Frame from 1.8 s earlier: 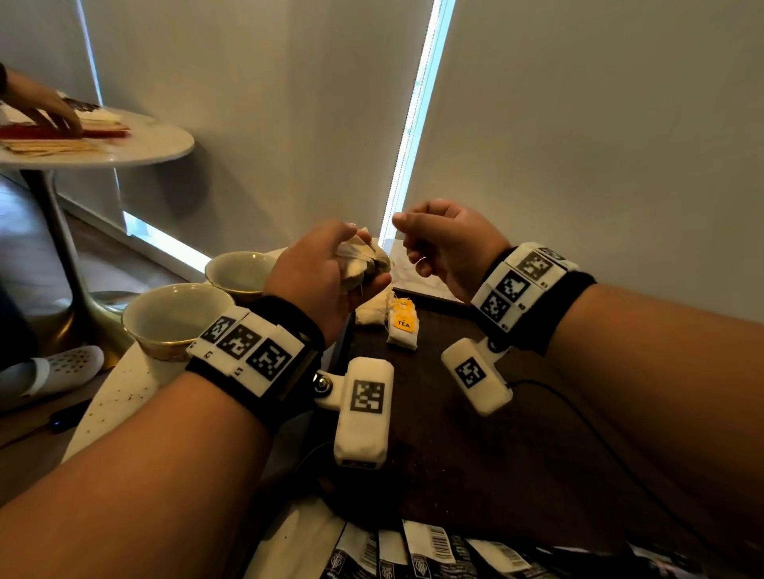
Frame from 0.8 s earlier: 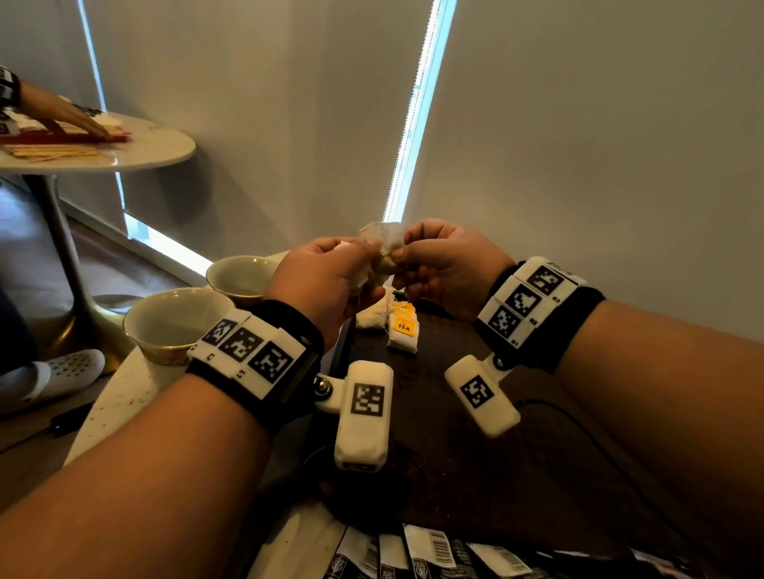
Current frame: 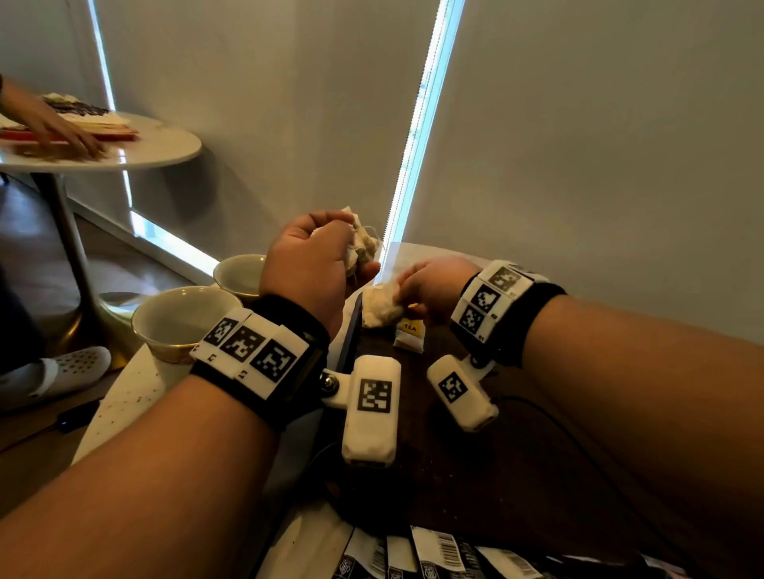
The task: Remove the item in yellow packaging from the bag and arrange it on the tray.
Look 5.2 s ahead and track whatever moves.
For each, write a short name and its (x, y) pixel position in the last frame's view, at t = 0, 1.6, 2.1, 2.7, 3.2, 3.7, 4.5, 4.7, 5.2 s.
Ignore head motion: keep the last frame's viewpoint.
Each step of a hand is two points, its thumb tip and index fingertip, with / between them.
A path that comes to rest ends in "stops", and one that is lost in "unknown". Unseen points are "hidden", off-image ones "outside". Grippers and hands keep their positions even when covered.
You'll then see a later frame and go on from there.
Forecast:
bunch of tea bags: (359, 242) hidden (359, 252) (360, 255) (359, 260) (356, 225) (358, 228) stops
white tea bag: hidden hidden (373, 248) (392, 249) (393, 250) (403, 269) (378, 306) (375, 322) (375, 317)
right hand: (395, 297)/(395, 290) (371, 290)/(366, 308) (378, 260)/(385, 251) (405, 254)/(399, 240) (408, 244)/(405, 233) (421, 256)/(415, 245) (376, 275)/(381, 278) (370, 307)/(366, 312) (396, 233)/(390, 245)

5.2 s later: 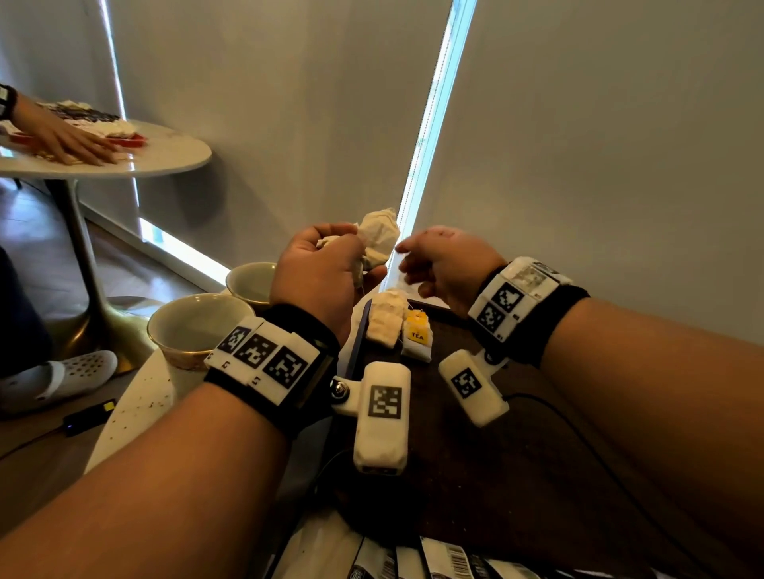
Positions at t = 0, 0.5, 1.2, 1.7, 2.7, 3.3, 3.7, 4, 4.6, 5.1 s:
bunch of tea bags: (372, 241) (361, 260) (357, 253) (359, 255) (360, 255) (365, 270) (363, 276) (367, 282) (381, 287) (373, 280)
white tea bag: (380, 232) (392, 240) (384, 325) (383, 325) hidden (383, 334) stops
white tea bag: hidden hidden hidden hidden hidden hidden (367, 274) (372, 280) (409, 258) (415, 267)
left hand: (359, 242)/(356, 227) (365, 247)/(361, 232) (352, 247)/(351, 226) (354, 246)/(351, 226) (356, 246)/(353, 228) (365, 241)/(377, 247) (346, 229)/(382, 245) (359, 233)/(390, 248) (395, 249)/(392, 252) (386, 244)/(385, 251)
right hand: (405, 244)/(399, 255) (404, 228)/(401, 227) (396, 318)/(389, 316) (381, 310)/(382, 308) (374, 318)/(373, 330) (415, 265)/(416, 271) (378, 263)/(384, 252) (379, 270)/(382, 259) (409, 246)/(411, 245) (420, 242)/(420, 245)

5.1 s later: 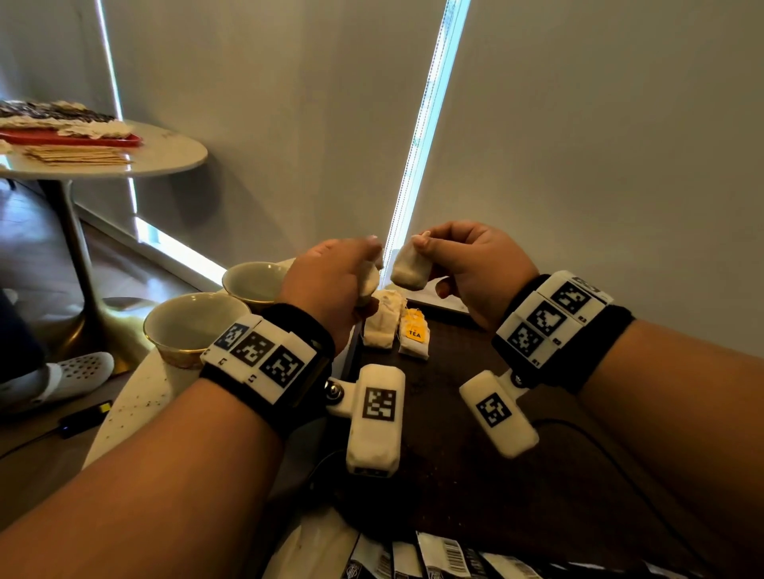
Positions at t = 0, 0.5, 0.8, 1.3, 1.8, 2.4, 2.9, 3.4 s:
bunch of tea bags: (369, 278) (355, 258) (355, 261) (357, 263) (352, 263) (358, 274) (360, 287) (361, 290)
white tea bag: (411, 265) (380, 325) (376, 334) stops
white tea bag: hidden hidden hidden hidden hidden (363, 271) (366, 278) (392, 258)
left hand: (382, 242)/(381, 249) (342, 227)/(340, 222) (346, 229)/(352, 227) (351, 229)/(352, 229) (353, 232)/(362, 237) (332, 228)/(359, 241) (346, 232)/(369, 248) (375, 235)/(386, 245)
right hand: (416, 240)/(416, 244) (380, 321)/(375, 319) (369, 314)/(369, 315) (380, 297)/(380, 300) (372, 313)/(369, 319) (400, 284)/(376, 245) (373, 268)/(371, 259) (410, 237)/(407, 238)

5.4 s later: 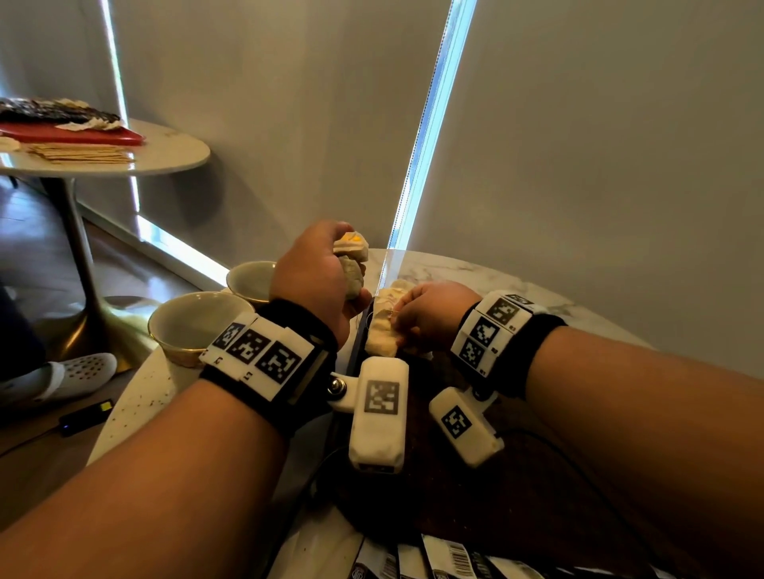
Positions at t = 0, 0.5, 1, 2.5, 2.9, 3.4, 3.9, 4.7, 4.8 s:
bunch of tea bags: hidden hidden (361, 270) hidden (370, 294) (370, 296) (365, 294) stops
tea bag with yellow tag: hidden hidden (365, 250) (404, 273) (424, 339) (420, 337) (420, 339) stops
right hand: (396, 323)/(397, 327) (384, 306)/(386, 312) (385, 280)/(385, 296) (406, 271)/(407, 262) (437, 340)/(423, 328) (417, 329)/(413, 317) (409, 330)/(404, 336) (365, 316)/(361, 286) (372, 308)/(370, 283)

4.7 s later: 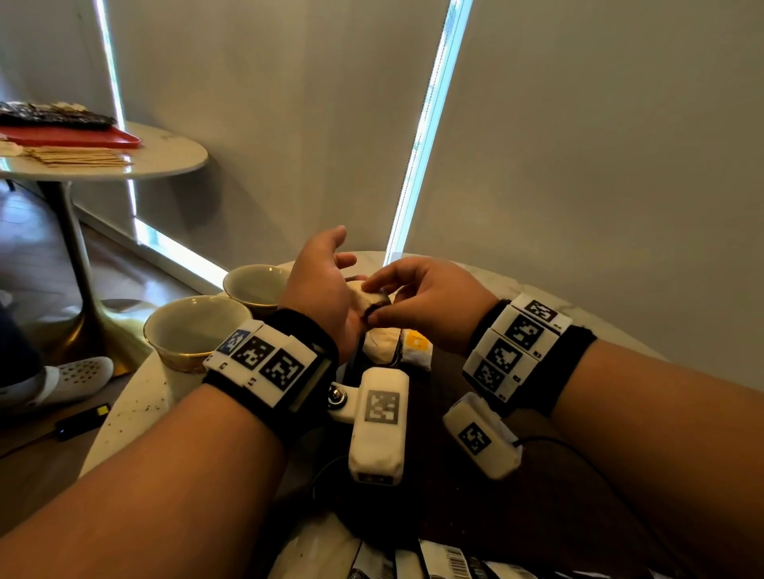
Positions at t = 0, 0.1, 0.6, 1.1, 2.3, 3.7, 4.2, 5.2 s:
white tea bag: (370, 296) (370, 296) (398, 273) (399, 281) (378, 341) (380, 351) stops
white tea bag: hidden hidden hidden hidden hidden (373, 291) (388, 273) (401, 283)
left hand: (346, 232)/(366, 254) (346, 233)/(363, 254) (369, 246)/(377, 260) (383, 261)/(391, 264) (351, 236)/(364, 241) (355, 238)/(375, 250) (365, 244)/(380, 257) (393, 266)/(394, 267)
right hand: (363, 319)/(359, 289) (370, 311)/(367, 286) (398, 263)/(401, 274) (401, 292)/(417, 273) (386, 344)/(372, 327) (369, 317)/(362, 276) (393, 278)/(390, 280) (397, 281)/(398, 278)

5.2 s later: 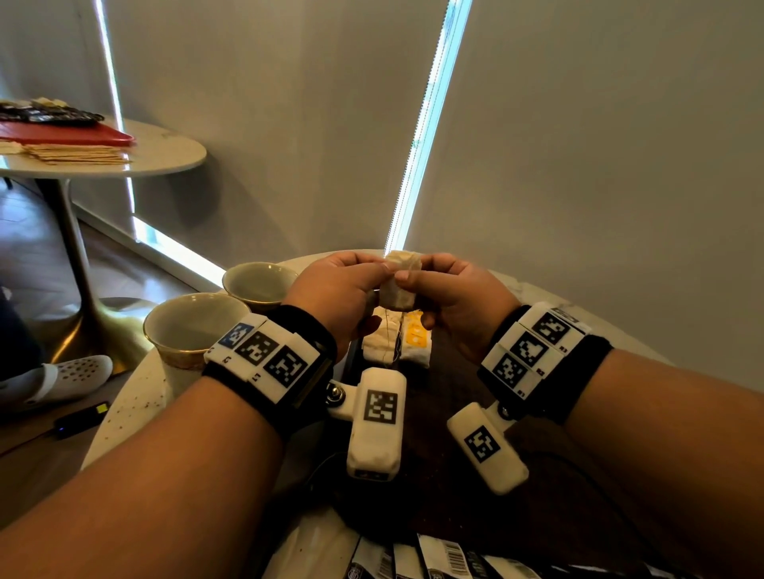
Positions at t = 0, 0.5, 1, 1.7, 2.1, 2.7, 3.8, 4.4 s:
white tea bag: (400, 281) (393, 308) (378, 346) hidden hidden (378, 351) (378, 351) hidden
white tea bag: hidden (348, 270) (350, 273) (350, 274) (351, 274) (379, 285) (394, 280) (382, 334)
left hand: (391, 264)/(392, 265) (344, 219)/(359, 226) (345, 219)/(361, 227) (344, 219)/(360, 229) (344, 222)/(360, 230) (358, 227)/(380, 243) (380, 264)/(376, 248) (359, 258)/(365, 241)
right hand: (396, 278)/(396, 275) (399, 310)/(398, 306) (380, 337)/(385, 338) (379, 335)/(374, 335) (381, 334)/(378, 333) (377, 295)/(382, 277) (407, 290)/(393, 272) (393, 348)/(376, 321)

